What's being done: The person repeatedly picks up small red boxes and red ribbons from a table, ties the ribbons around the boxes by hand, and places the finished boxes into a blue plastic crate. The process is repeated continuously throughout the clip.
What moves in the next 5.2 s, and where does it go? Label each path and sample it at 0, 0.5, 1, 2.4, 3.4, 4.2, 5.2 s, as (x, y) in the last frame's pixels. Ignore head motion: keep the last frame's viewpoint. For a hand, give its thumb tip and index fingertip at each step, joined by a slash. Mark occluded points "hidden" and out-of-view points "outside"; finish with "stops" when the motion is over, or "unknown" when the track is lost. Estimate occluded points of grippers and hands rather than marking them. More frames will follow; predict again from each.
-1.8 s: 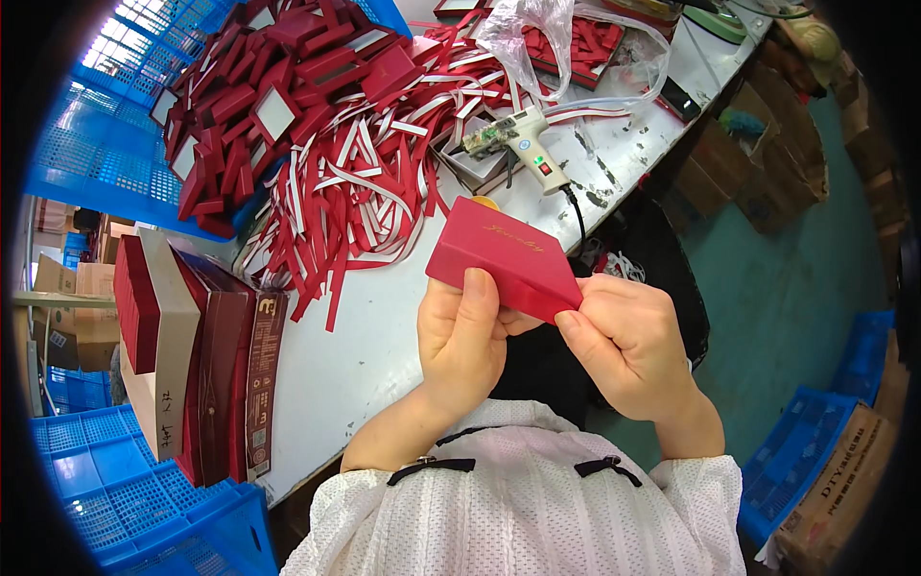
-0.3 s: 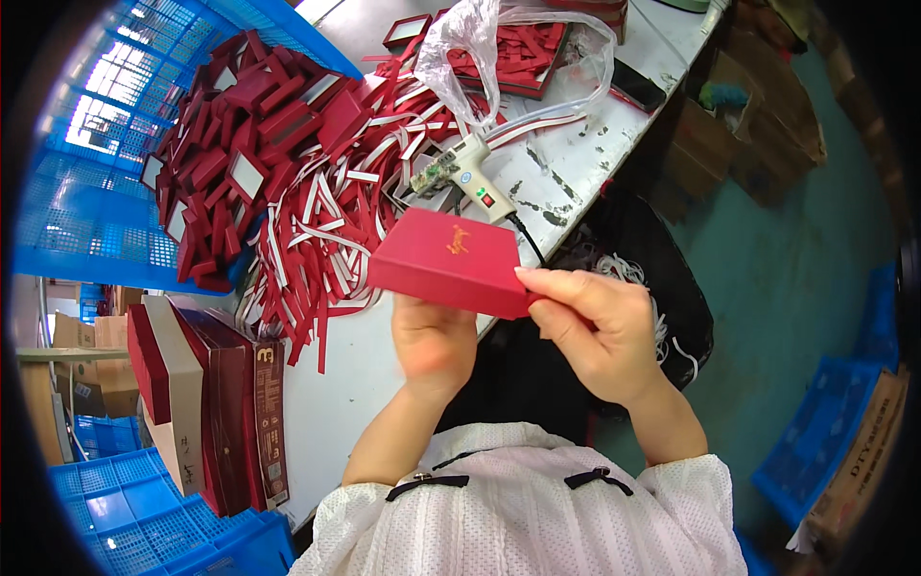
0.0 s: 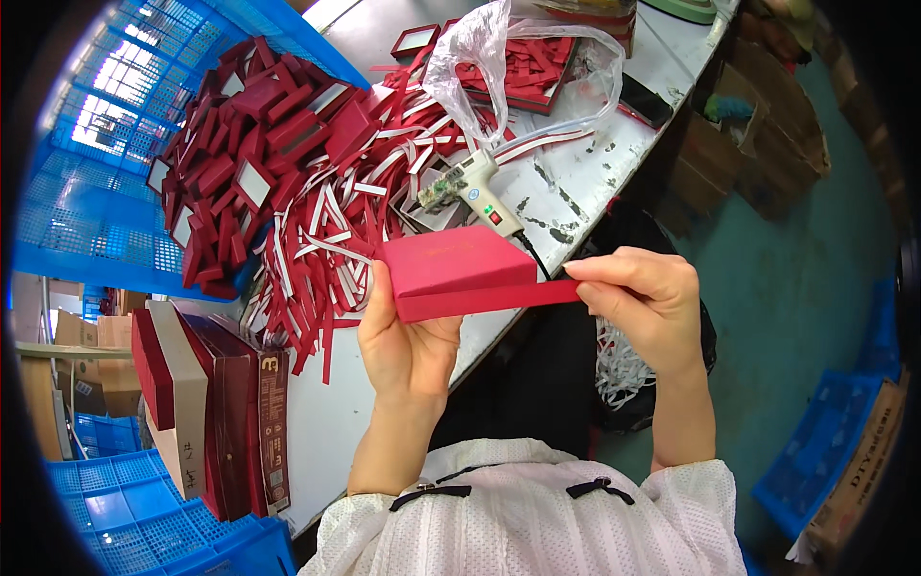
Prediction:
red jewelry box lid: (456, 269) (476, 283) (465, 272) (483, 324) (334, 437) (133, 320) (145, 354)
red ribbon: (489, 300) (488, 307) (496, 302) (530, 331) (345, 446) hidden hidden
cream cardboard tray: (178, 400) (178, 400) (178, 400) (178, 400) (178, 400) (178, 400) (199, 422)
left hand: (366, 268)/(396, 244) (384, 280)/(414, 261) (377, 270)/(416, 247) (442, 296)/(489, 278) (308, 443)/(324, 438) (120, 332)/(128, 323) (137, 353)/(155, 355)
right hand: (586, 289)/(577, 268) (562, 281)/(549, 260) (583, 294)/(579, 272) (537, 338)/(556, 329) (423, 387)/(415, 375) (423, 368)/(425, 369) (227, 420)/(183, 361)

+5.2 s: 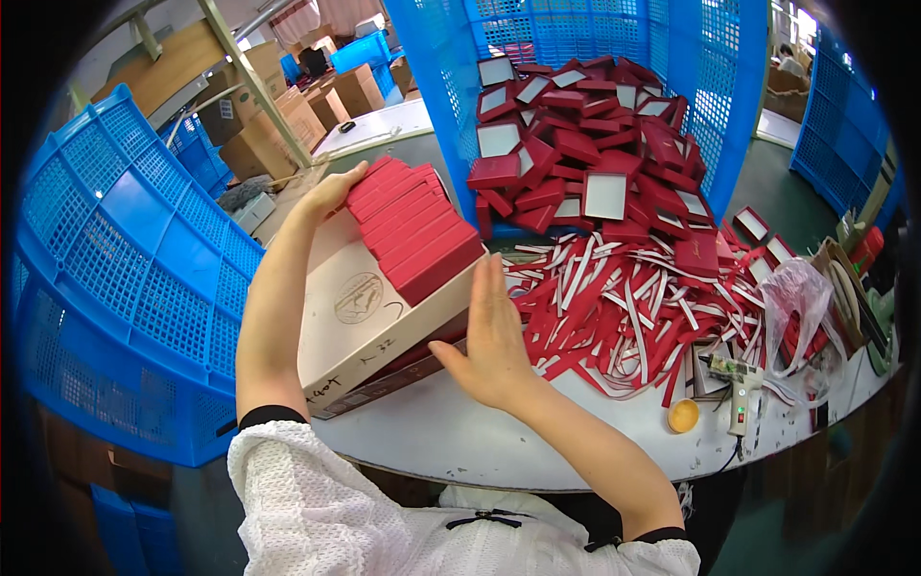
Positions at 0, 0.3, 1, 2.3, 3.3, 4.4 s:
red jewelry box lid: (373, 174) (371, 176) (378, 178) (350, 180) hidden (373, 178)
cream cardboard tray: (377, 295) (368, 301) (364, 300) (330, 297) (356, 309) (361, 294)
row of red box lids: (416, 230) (410, 232) (410, 231) (394, 227) (386, 227) (396, 218)
red ribbon: hidden hidden hidden hidden (628, 319) (682, 502)
white backing strip: hidden hidden hidden hidden (628, 319) (685, 474)
left hand: (366, 163)/(372, 184) (350, 148)/(366, 149) (376, 171)/(389, 161) (342, 204)/(379, 202) (384, 213)/(379, 180) (680, 464)/(679, 470)
right hand: (442, 344)/(490, 262) (458, 337)/(495, 258) (440, 321)/(425, 257) (414, 300)/(471, 221) (638, 356)/(651, 351) (704, 496)/(706, 484)

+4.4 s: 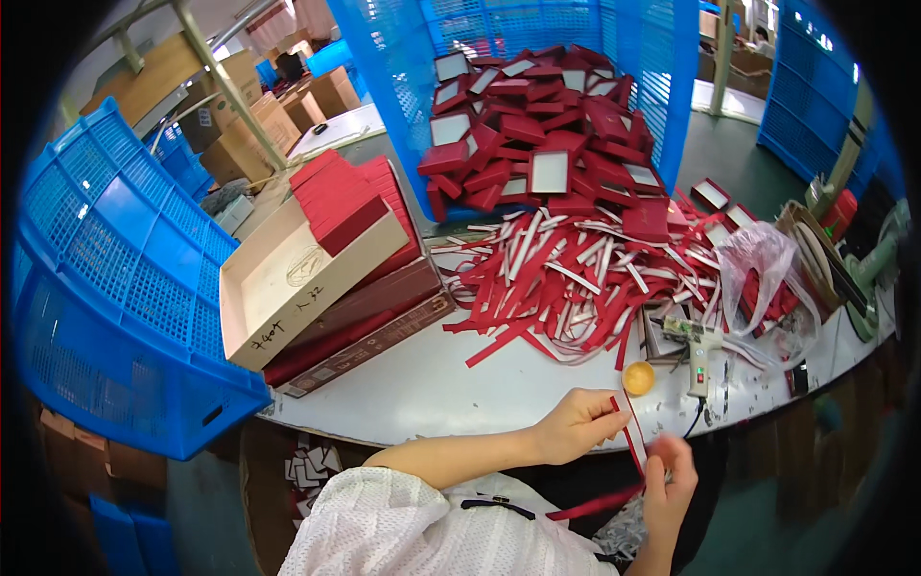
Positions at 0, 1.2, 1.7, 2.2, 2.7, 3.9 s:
red jewelry box lid: (550, 171) (550, 171) (550, 171) (550, 171) (544, 170) (636, 431)
red ribbon: (633, 461) (605, 509) (561, 440) (629, 464) (709, 521) (718, 453)
white backing strip: (633, 432) (623, 452) (653, 495) hidden hidden hidden
left hand: (623, 419)/(625, 426) (617, 461)/(614, 476) (511, 395)/(522, 408) (613, 457)/(618, 477) (583, 201)/(571, 186) (620, 441)/(643, 423)
right hand: (660, 456)/(661, 444) (625, 476)/(637, 479) (681, 513)/(678, 516) (706, 487)/(718, 475) (732, 525)/(678, 539) (697, 470)/(684, 472)

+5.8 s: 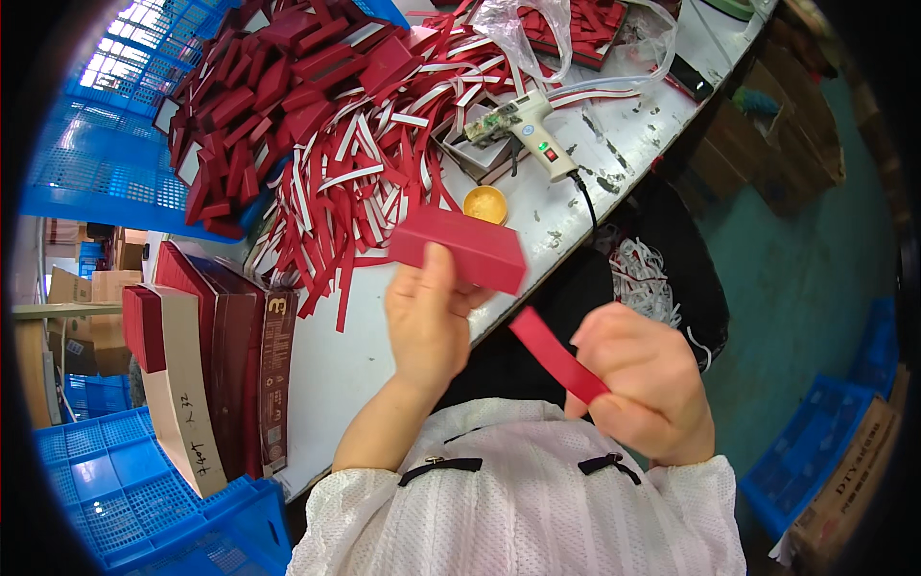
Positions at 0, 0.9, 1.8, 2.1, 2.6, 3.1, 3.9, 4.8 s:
red jewelry box lid: (458, 248) (493, 272) (483, 265) (477, 258) (493, 267) (508, 226) (500, 246) (504, 244)
red ribbon: (558, 356) (543, 319) (539, 307) (527, 303) (511, 294) (525, 263) (506, 276) (521, 277)
left hand: (428, 251)/(462, 234) (453, 276)/(502, 249) (475, 273)/(497, 246) (463, 276)/(481, 240) (393, 271)/(427, 241) (485, 237)/(501, 208) (390, 245)/(422, 219) (417, 242)/(453, 225)
right hand: (585, 396)/(610, 399) (576, 359)/(586, 382) (578, 331)/(589, 362) (563, 310)/(571, 324) (589, 273)/(572, 245) (557, 281)/(551, 255) (585, 269)/(574, 240) (579, 255)/(577, 232)

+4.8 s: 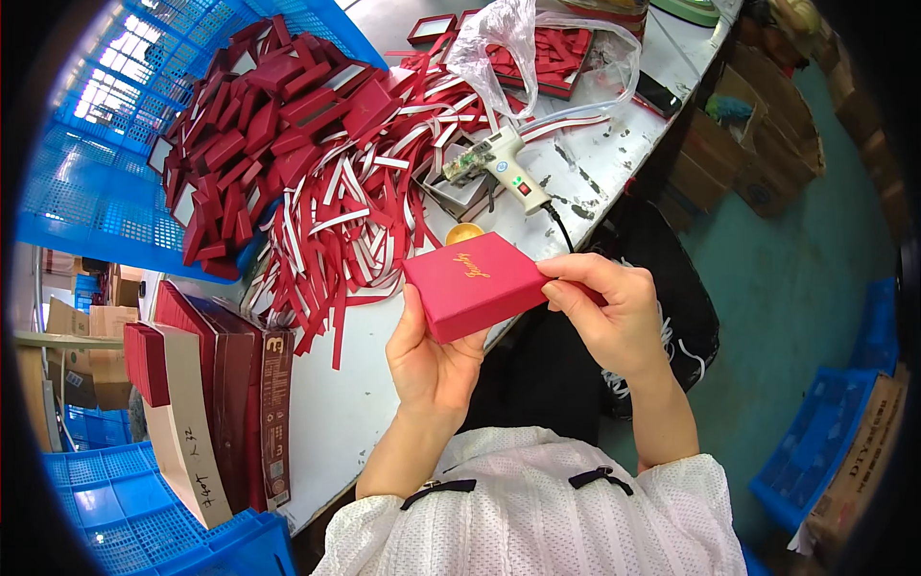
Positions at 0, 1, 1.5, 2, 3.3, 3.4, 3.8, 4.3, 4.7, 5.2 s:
red jewelry box lid: (473, 284) (477, 331) (448, 349) (430, 408) (164, 439) stops
red ribbon: (497, 311) (515, 331) (478, 335) (437, 418) hidden hidden hidden hidden hidden hidden
red ribbon: hidden hidden hidden hidden (390, 371) (400, 365) (436, 315) (503, 332) (465, 342) (364, 402)
white backing strip: hidden hidden hidden hidden (352, 344) (370, 349) (435, 317) (499, 324) (615, 301) hidden
left hand: (400, 285)/(431, 268) (443, 307)/(485, 288) (407, 336)/(438, 316) (413, 420)/(414, 422) (330, 364)/(342, 341) (335, 348)/(348, 336) (444, 328)/(463, 340) (504, 341)/(510, 345) (383, 372)/(394, 370) (349, 410)/(363, 412)
right hand: (550, 286)/(546, 265) (515, 346)/(543, 284) (473, 346)/(471, 365) (410, 310)/(403, 299) (414, 367)/(407, 365) (442, 369)/(435, 367) (463, 338)/(456, 317) (525, 343)/(530, 344) (657, 290)/(653, 285) (609, 308)/(605, 283)

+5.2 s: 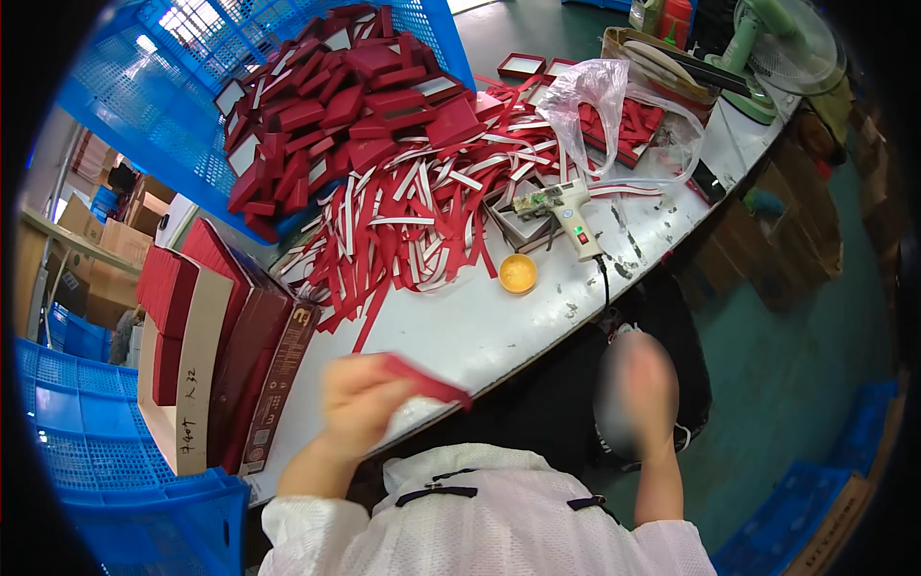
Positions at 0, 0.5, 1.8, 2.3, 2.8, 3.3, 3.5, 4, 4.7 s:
red ribbon: (424, 382) (658, 382) (551, 382) (563, 388) (553, 363) (550, 361) (543, 350) (526, 353) (523, 351)
red jewelry box lid: hidden hidden (525, 324) (529, 331) (520, 317) (520, 315) (503, 312) (522, 332) (522, 330)
left hand: (407, 385)/(420, 391) (444, 133)/(437, 115) (482, 323)/(514, 301) (533, 362)/(530, 319) (518, 340)/(515, 308) (512, 331)/(518, 310) (449, 320)/(466, 295) (444, 321)/(470, 306) (440, 312)/(476, 300)
right hand: (632, 361)/(633, 338) (693, 387)/(634, 411) (571, 408)/(579, 417) (573, 411)/(587, 422) (575, 371)/(593, 405) (574, 370)/(589, 396) (606, 354)/(600, 329) (590, 345)/(582, 326) (584, 349)/(581, 330)

